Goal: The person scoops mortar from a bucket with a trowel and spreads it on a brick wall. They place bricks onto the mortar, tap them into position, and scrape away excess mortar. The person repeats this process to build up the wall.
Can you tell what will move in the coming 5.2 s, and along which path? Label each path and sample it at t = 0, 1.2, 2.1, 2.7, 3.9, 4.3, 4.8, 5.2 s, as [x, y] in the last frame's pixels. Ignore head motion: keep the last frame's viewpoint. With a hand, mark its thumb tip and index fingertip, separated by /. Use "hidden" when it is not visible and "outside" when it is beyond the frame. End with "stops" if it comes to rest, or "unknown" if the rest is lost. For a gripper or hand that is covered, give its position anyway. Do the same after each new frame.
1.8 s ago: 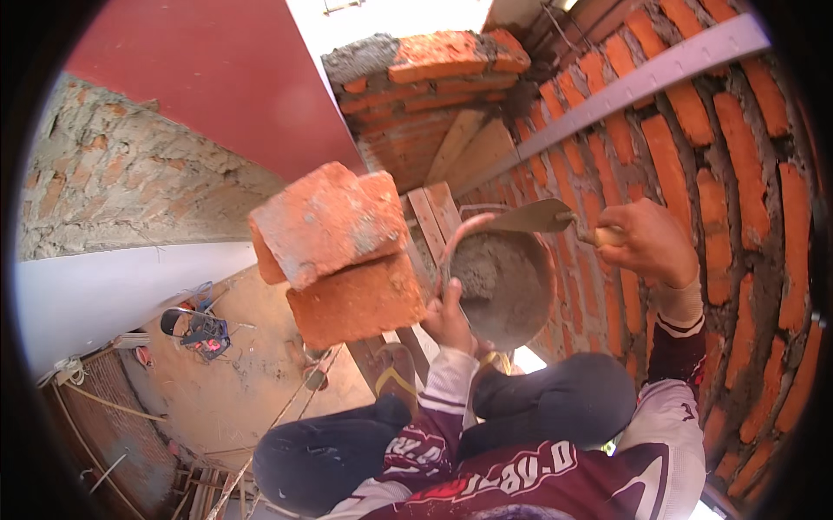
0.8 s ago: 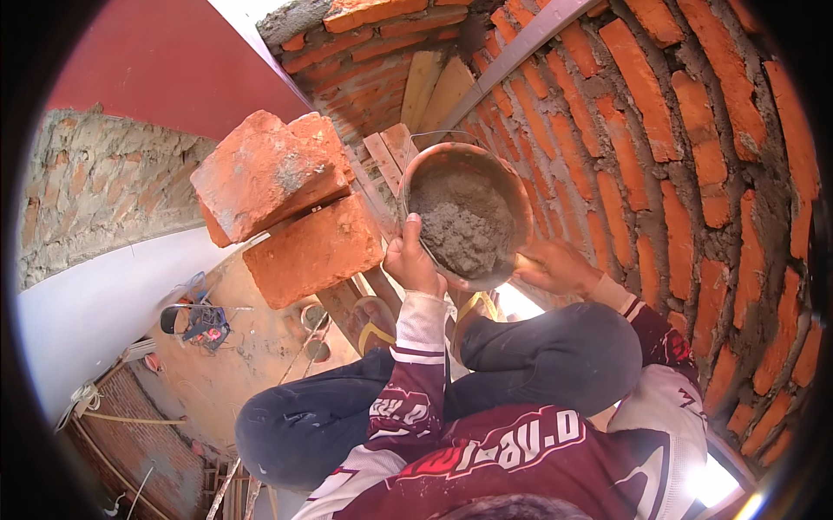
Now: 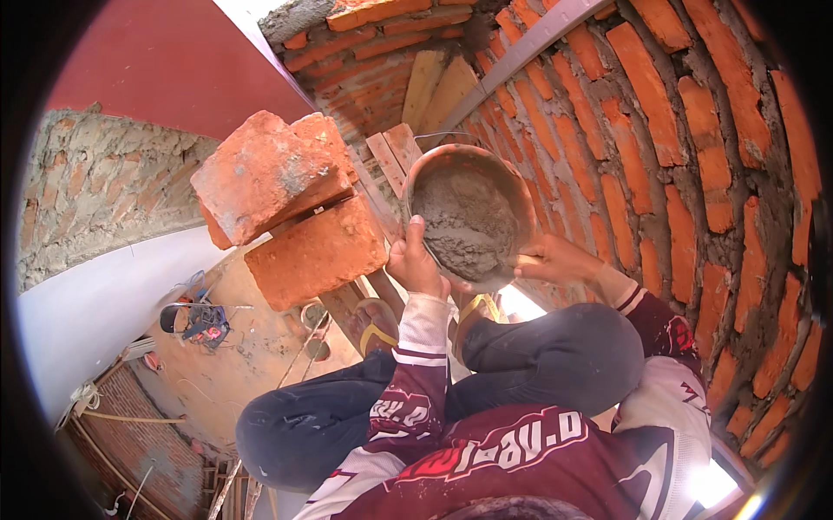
steel trowel with wooden handle: [492, 256] outside [511, 205] [503, 236] [506, 178] outside outside outside
right hand: [519, 274]/[521, 272] outside [542, 212]/[551, 208] [536, 252]/[533, 234] [540, 188]/[557, 199] outside/[488, 11] outside outside

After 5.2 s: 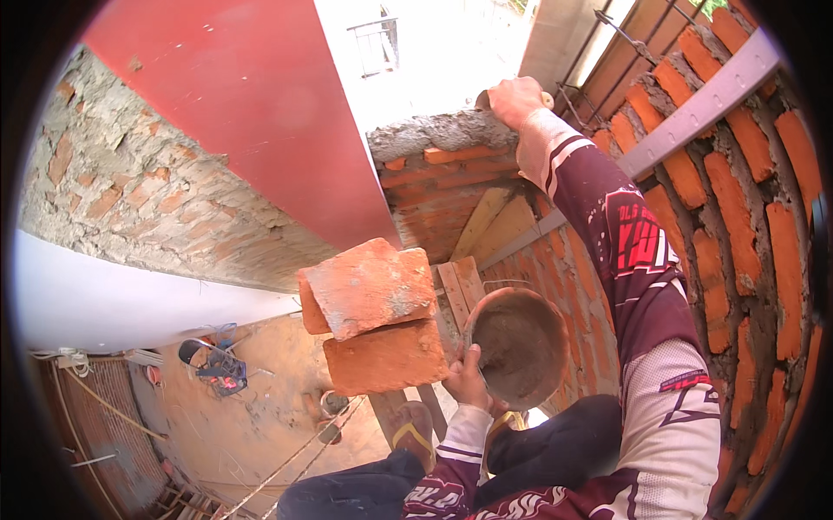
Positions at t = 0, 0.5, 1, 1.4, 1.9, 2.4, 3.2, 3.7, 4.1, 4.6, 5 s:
steel trowel with wooden handle: [485, 99] [417, 102] [420, 173] [500, 154] [540, 181] [516, 332] [528, 379] [532, 366] [530, 376] stops
right hand: [496, 98]/[501, 101] [450, 126]/[459, 127] [445, 206]/[451, 191] [509, 190]/[515, 184] [555, 226]/[556, 222] [535, 345]/[540, 337] [547, 390]/[551, 382] [550, 372]/[555, 367] [552, 390]/[551, 378] [550, 384]/[557, 376] [552, 386]/[557, 381]

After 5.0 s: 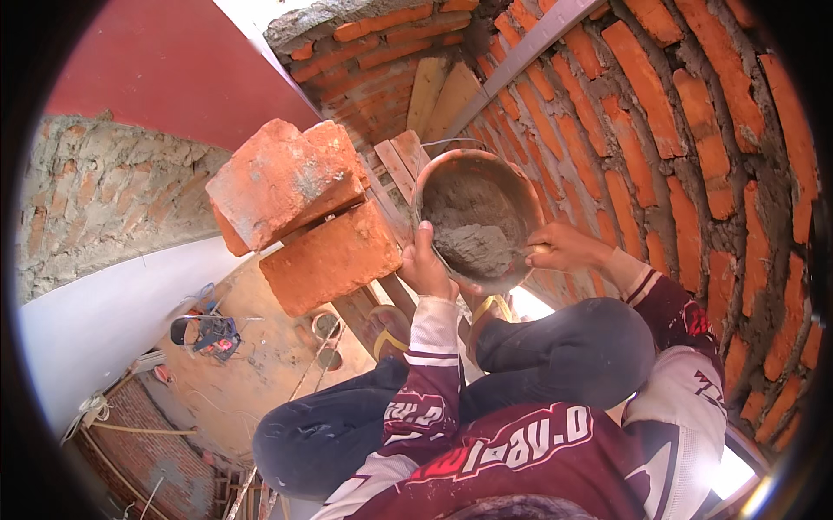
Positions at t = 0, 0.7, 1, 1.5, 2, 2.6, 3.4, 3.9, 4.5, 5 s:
steel trowel with wooden handle: [500, 251] outside outside [463, 15] outside [304, 17] outside outside [478, 13] [511, 204]
left hand: [421, 224]/[428, 221] [417, 227]/[425, 220] [417, 230]/[423, 222] [416, 230]/[423, 223] [424, 230]/[425, 223] [427, 228]/[426, 219] [431, 228]/[425, 218] [430, 228]/[425, 218] [430, 229]/[428, 222] [434, 239]/[422, 224]
right hand: [531, 262]/[536, 256] outside/[427, 8] outside [466, 18]/[456, 30] [411, 18]/[420, 27] [322, 8]/[345, 7] outside outside [488, 26]/[484, 43] [556, 205]/[554, 189]

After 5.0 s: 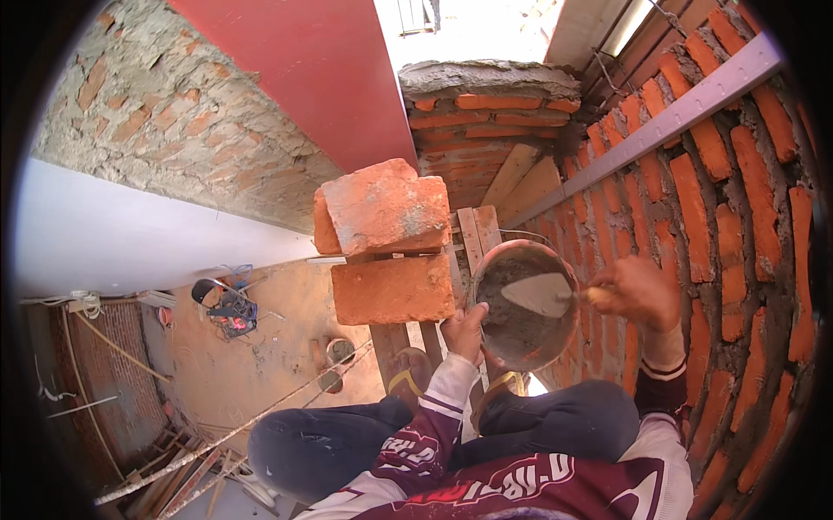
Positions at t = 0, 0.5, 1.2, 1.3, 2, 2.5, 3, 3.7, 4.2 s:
steel trowel with wooden handle: [557, 295] [544, 318] stops
orange mortar bucket: [525, 304] [523, 306] [519, 305] [519, 307] [519, 316] [519, 310] [517, 320] [512, 324] [509, 335]
broken brick with gray stains: [376, 205] [376, 205] [496, 179] [490, 193] [482, 214] [476, 229] stops
whole orange brick: [423, 218] [423, 218] [423, 218] [423, 218] [369, 218] [465, 145] [471, 65] [451, 67] [446, 67]
left hand: [482, 306]/[476, 290] [484, 310]/[481, 303] [479, 311]/[480, 319] [477, 312]/[479, 321] [476, 319]/[475, 313] [473, 324]/[474, 317] [470, 333]/[466, 319] [470, 336]/[455, 317] [460, 351]/[451, 330]
right hand: [594, 304]/[597, 290] [400, 227]/[339, 177] [508, 209]/[498, 154] [502, 224]/[487, 171] [388, 235]/[352, 181] [484, 179]/[462, 105] [493, 86]/[461, 51] [470, 84]/[438, 57] [463, 80]/[431, 59]

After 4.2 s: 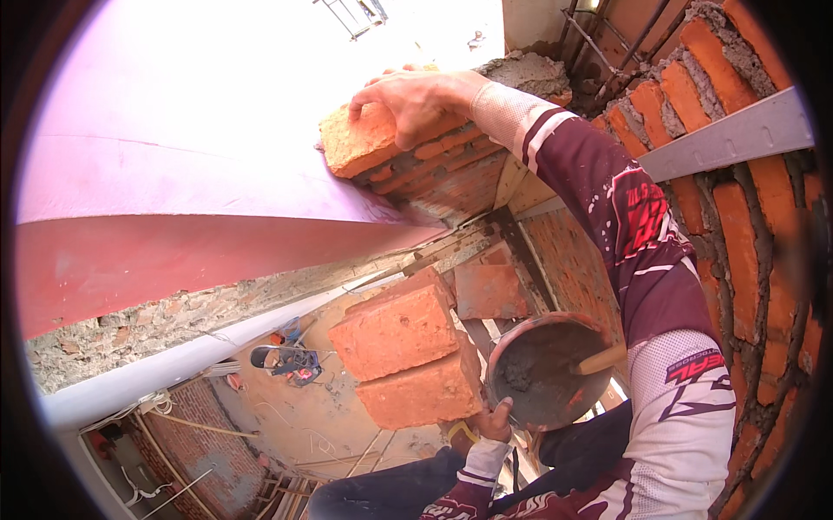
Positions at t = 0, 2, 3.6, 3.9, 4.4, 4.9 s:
orange mortar bucket: [551, 372] [550, 366] [543, 350] [548, 364] stops
whole orange brick: [379, 129] [384, 123] [392, 114] stops
whole orange brick: [419, 391] [419, 391] [420, 414] [454, 390] [515, 65] [516, 68]
left hand: [505, 401]/[493, 379] [510, 392]/[501, 378] [503, 377]/[488, 369] [504, 375]/[495, 391] [507, 375]/[499, 396] [509, 380]/[501, 401]
right hand: [409, 128]/[361, 114] [423, 128]/[378, 102] [432, 432]/[391, 394] [475, 419]/[422, 308] [550, 83]/[465, 43] [546, 82]/[479, 48]

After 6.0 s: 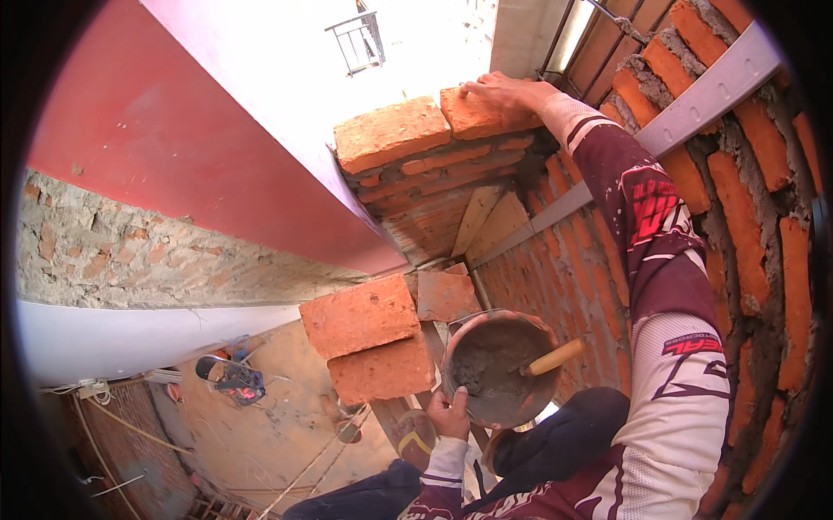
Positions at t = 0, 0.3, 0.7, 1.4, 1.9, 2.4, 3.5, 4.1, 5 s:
steel trowel with wooden handle: [528, 369] [528, 369] [528, 369] [528, 369] [528, 369] [528, 369] [486, 204] [403, 199] [472, 168]
right hand: [502, 114]/[464, 93] [473, 105]/[448, 91] [458, 120]/[443, 98] [457, 123]/[440, 100] [453, 123]/[439, 99] [519, 328]/[520, 299] [519, 258]/[525, 243] [440, 205]/[440, 189] [496, 190]/[503, 179]

